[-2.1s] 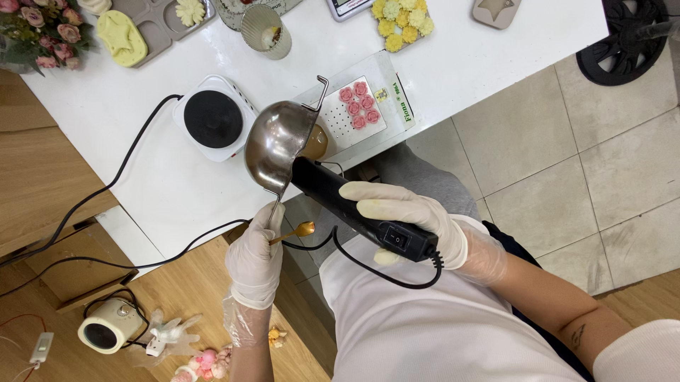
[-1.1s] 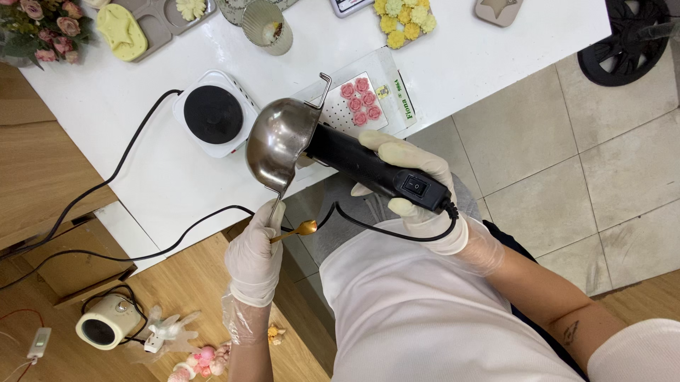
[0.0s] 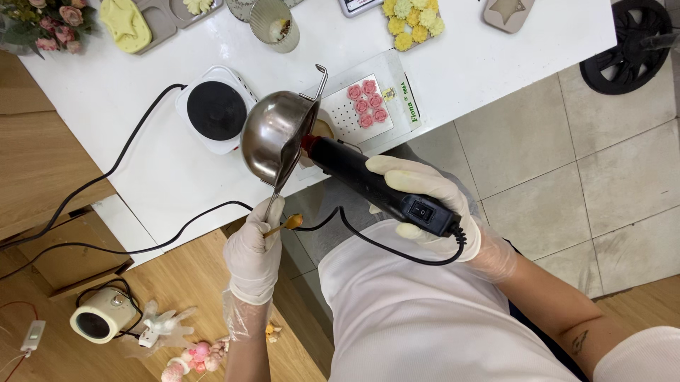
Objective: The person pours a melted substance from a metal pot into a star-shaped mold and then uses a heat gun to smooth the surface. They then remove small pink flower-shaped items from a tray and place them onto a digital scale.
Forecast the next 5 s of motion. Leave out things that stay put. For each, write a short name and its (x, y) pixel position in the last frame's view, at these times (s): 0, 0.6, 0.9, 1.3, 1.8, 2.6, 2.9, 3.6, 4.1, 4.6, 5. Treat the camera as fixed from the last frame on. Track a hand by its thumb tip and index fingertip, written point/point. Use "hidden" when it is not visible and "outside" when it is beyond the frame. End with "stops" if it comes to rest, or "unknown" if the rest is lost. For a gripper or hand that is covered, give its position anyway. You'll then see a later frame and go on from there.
steel melting pot with wire handle: (277, 137) (267, 136) (239, 135) (217, 145) (216, 155) (112, 334) stops
black heat gun with red nozzle: (377, 186) (365, 200) (324, 228) (274, 278) (262, 277) outside outside outside outside outside outside
small gold spoon: (280, 227) (269, 219) (212, 207) (202, 190) (223, 188) (122, 377) outside (138, 379) (123, 370) (137, 381) (140, 365)
left hand: (275, 215)/(265, 223) (272, 214)/(264, 219) (256, 204)/(240, 229) (244, 184)/(231, 208) (251, 188)/(254, 185) (153, 363)/(158, 334) outside/(145, 359) (150, 357)/(162, 343) (135, 346)/(141, 330) (146, 359)/(147, 335) (150, 344)/(156, 320)
right hand: (402, 238)/(394, 180) (390, 249)/(380, 193) (348, 291)/(334, 259) (312, 322)/(286, 328) (316, 310)/(292, 296) (258, 341)/(209, 358) (267, 352)/(212, 329) (243, 339)/(190, 352) (227, 332)/(172, 339) (247, 315)/(179, 303) (249, 326)/(180, 318)

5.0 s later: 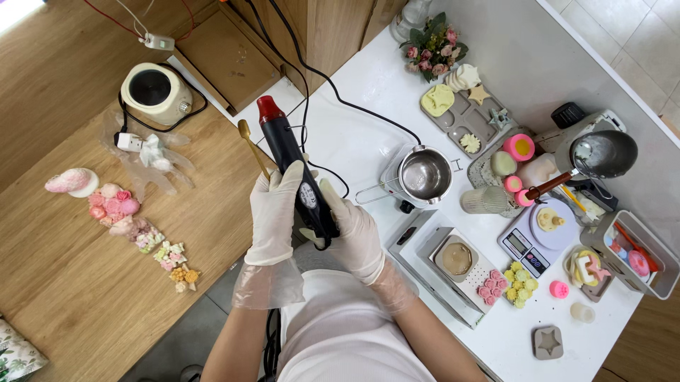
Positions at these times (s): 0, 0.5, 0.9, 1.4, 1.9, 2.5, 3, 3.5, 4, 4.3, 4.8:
steel melting pot with wire handle: (425, 175) (425, 175) (425, 175) (425, 175) (425, 175) (425, 175) (425, 175) (425, 175) (425, 175) (425, 175) (447, 173)
black heat gun with red nozzle: (296, 170) (312, 162) (298, 169) (288, 174) (244, 171) (268, 158) (282, 171) stops
small gold spoon: (256, 152) (284, 156) (276, 161) (251, 167) (215, 170) (255, 146) (290, 139) (413, 192) (421, 186) stops
left hand: (299, 162)/(303, 158) (330, 224)/(309, 189) (322, 230)/(305, 186) (299, 199)/(282, 193) (254, 176)/(243, 178) (274, 172)/(260, 162) (293, 169)/(283, 168) (404, 200)/(392, 194) (395, 173)/(379, 170) (380, 180)/(377, 184) (388, 185)/(387, 188)
right hand: (305, 239)/(324, 181) (325, 235)/(340, 179) (320, 245)/(325, 184) (303, 242)/(300, 185) (324, 248)/(330, 215) (337, 257)/(340, 228) (371, 266)/(378, 238) (400, 286)/(414, 263) (401, 260)/(408, 252) (408, 234)/(416, 238) (408, 231)/(408, 235)

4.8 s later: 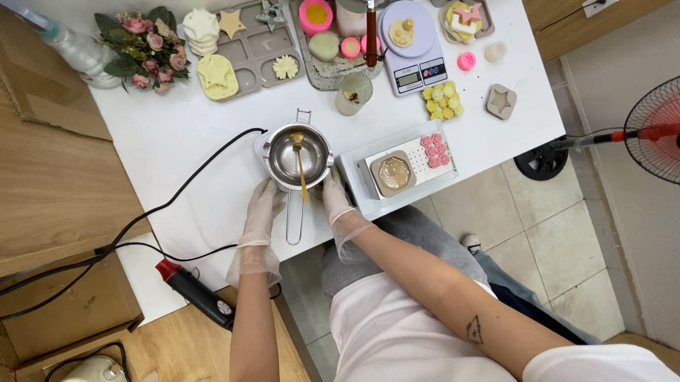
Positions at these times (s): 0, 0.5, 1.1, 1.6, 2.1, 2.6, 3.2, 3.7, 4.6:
steel melting pot with wire handle: (297, 156) (293, 150) (282, 148) stops
white electric hot plate: (295, 158) (290, 153) (281, 152) stops
left hand: (272, 181)/(273, 178) (271, 177)/(271, 174) (248, 193)/(251, 189) (264, 230)/(268, 226) (256, 243)/(259, 236) (282, 250)/(278, 243) (323, 202)/(309, 201) (310, 197)/(302, 198) (332, 208)/(323, 209)
right hand: (327, 169)/(329, 166) (323, 169)/(326, 163) (321, 187)/(333, 166) (324, 189)/(343, 163) (321, 204)/(321, 188) (335, 205)/(335, 174) (355, 222)/(345, 220) (431, 202)/(407, 205) (487, 102)/(459, 105)

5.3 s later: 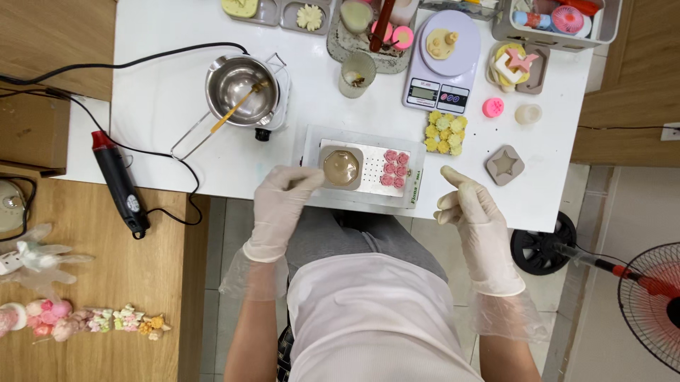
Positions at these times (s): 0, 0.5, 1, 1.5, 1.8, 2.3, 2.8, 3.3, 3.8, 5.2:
gray square mold filled with wax: (340, 167) (340, 167) (340, 167) (340, 167) (340, 167) (343, 154) (340, 152) (347, 157) (411, 188) (531, 218)
left hand: (318, 181)/(314, 176) (337, 169)/(324, 165) (331, 169)/(333, 185) (320, 158)/(317, 159) (321, 153)/(318, 153) (319, 154)/(324, 145) (317, 150)/(325, 143) (322, 153)/(336, 141) (385, 170)/(394, 156) unknown
right hand: (466, 185)/(445, 175) (471, 189)/(452, 178) (464, 176)/(445, 168) (416, 178)/(410, 160) (370, 170)/(378, 145) (365, 168)/(368, 145) (370, 161)/(367, 144) (383, 167)/(386, 148) (447, 185)/(415, 162) (545, 195)/(528, 177)

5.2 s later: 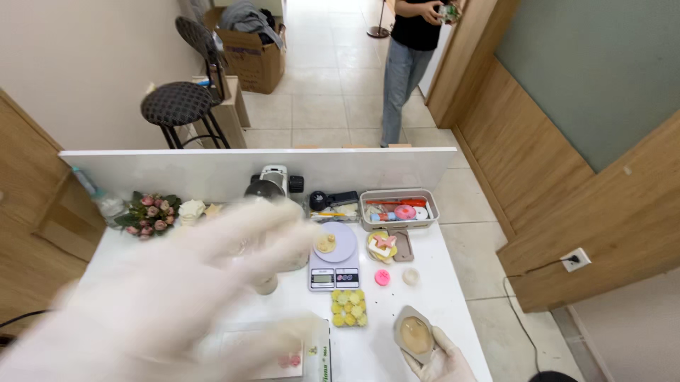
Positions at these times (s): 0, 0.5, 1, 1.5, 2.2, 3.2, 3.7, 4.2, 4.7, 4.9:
gray square mold filled with wax: (414, 334) (409, 327) (373, 304) (391, 337) (395, 329) (434, 279) stops
left hand: (173, 172)/(108, 103) (153, 279)/(65, 247) (260, 316)/(224, 280) (220, 316)/(194, 302) (241, 309)/(240, 311) (241, 298)/(241, 301) (243, 296)/(242, 303) stops
right hand: (420, 312)/(406, 305) (415, 306)/(404, 299) (391, 294)/(376, 290) (407, 326)/(392, 323) (413, 321)/(402, 315) (442, 262)/(436, 269) (459, 291)/(472, 286) (449, 324)/(464, 313) (458, 323)/(463, 319) (444, 318)/(440, 320)

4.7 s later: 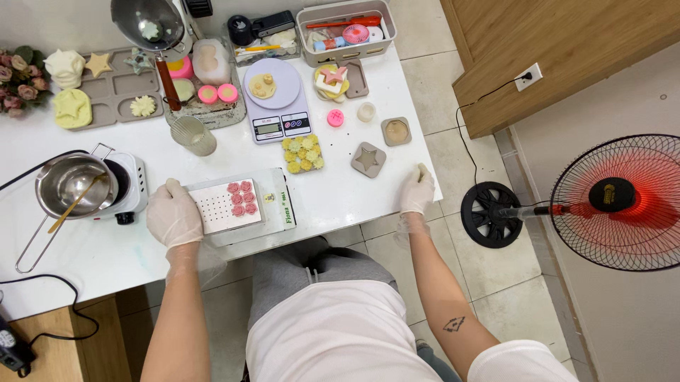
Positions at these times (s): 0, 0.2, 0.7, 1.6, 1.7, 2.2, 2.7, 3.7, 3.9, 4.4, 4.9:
empty gray star mold: (368, 159) (368, 159) (365, 157) (363, 147) (363, 145) (363, 138) (365, 135) (359, 129) stops
right hand: (416, 172)/(421, 167) (403, 170)/(399, 172) (381, 166)/(376, 166) (371, 157)/(366, 158) (371, 154)/(365, 156) (371, 149)/(362, 152) (374, 142)/(365, 148) (359, 154)/(357, 149) (361, 153)/(355, 148) (361, 157)/(356, 152) (363, 160)/(357, 157)

